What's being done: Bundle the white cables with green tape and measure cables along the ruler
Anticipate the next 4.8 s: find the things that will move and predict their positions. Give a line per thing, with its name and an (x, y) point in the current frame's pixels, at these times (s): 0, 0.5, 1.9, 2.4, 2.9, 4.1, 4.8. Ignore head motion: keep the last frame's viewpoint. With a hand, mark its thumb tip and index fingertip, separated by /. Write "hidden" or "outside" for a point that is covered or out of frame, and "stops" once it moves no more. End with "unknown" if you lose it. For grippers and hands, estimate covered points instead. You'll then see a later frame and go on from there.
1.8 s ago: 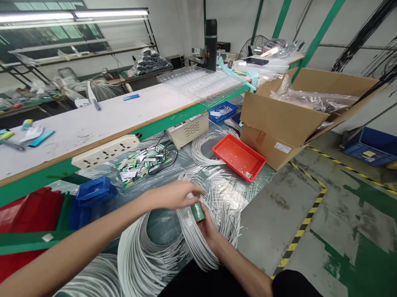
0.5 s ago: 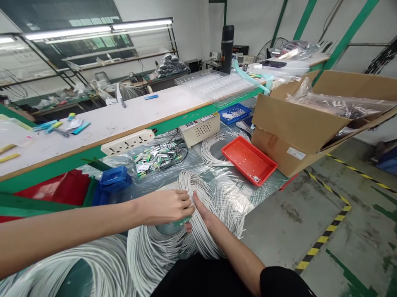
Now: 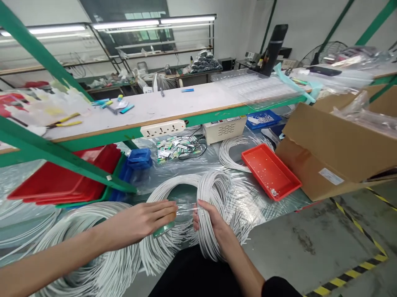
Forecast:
green tape roll: (164, 228) (189, 225) hidden hidden (219, 211) (211, 217) (227, 180)
large coil of white cables: (220, 214) (222, 219) (215, 218) (217, 220) (216, 220) (206, 227) (204, 224)
left hand: (162, 221)/(182, 218) (182, 220)/(196, 218) (203, 226)/(203, 221) (205, 217)/(211, 226) (209, 209)/(204, 220) (196, 219)/(197, 211) (193, 222)/(192, 222)
right hand: (199, 201)/(197, 212) (214, 201)/(204, 212) (201, 206)/(199, 217) unknown

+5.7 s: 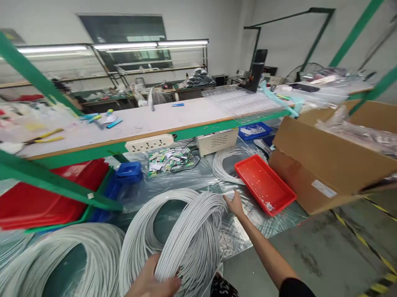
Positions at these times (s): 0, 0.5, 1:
green tape roll: (234, 210) (240, 216) (240, 216)
large coil of white cables: (192, 243) outside hidden
right hand: (224, 194)/(231, 187) outside unknown

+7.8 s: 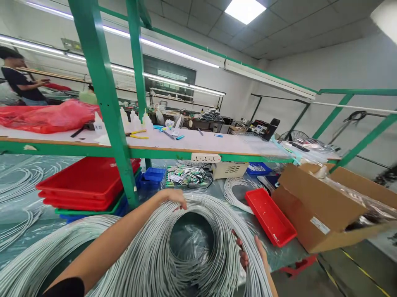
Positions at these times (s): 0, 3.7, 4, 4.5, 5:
large coil of white cables: (195, 247) outside stops
left hand: (186, 208)/(181, 207) outside outside outside outside
right hand: (257, 230)/(232, 232) outside outside outside outside

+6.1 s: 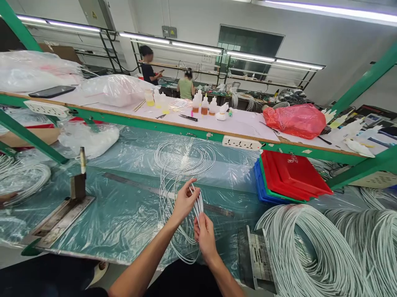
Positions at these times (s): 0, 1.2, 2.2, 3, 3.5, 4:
left hand: (200, 187)/(197, 180) (211, 204)/(213, 188) (208, 205)/(209, 191) (204, 204)/(206, 199) (201, 205)/(204, 193) (202, 205)/(203, 194)
right hand: (202, 212)/(195, 223) (208, 206)/(204, 220) (207, 205)/(198, 209) (205, 206)/(195, 213) (201, 211)/(192, 214) (205, 208)/(194, 209)

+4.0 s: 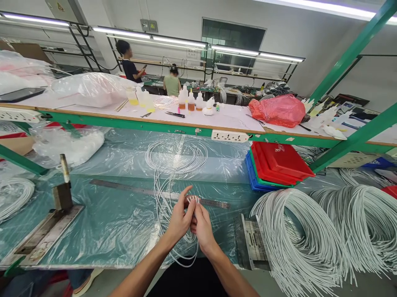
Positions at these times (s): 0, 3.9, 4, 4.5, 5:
small coil of white cables: (177, 155) (182, 165) (184, 164) (193, 166) (190, 180)
left hand: (194, 200)/(195, 189) (196, 181)/(193, 183) (198, 180)/(196, 183) (203, 194)/(205, 192) (213, 188)/(205, 196)
right hand: (196, 201)/(187, 204) (233, 180)/(235, 181) (230, 176)/(230, 179) (213, 170)/(215, 181) (200, 191)/(200, 201)

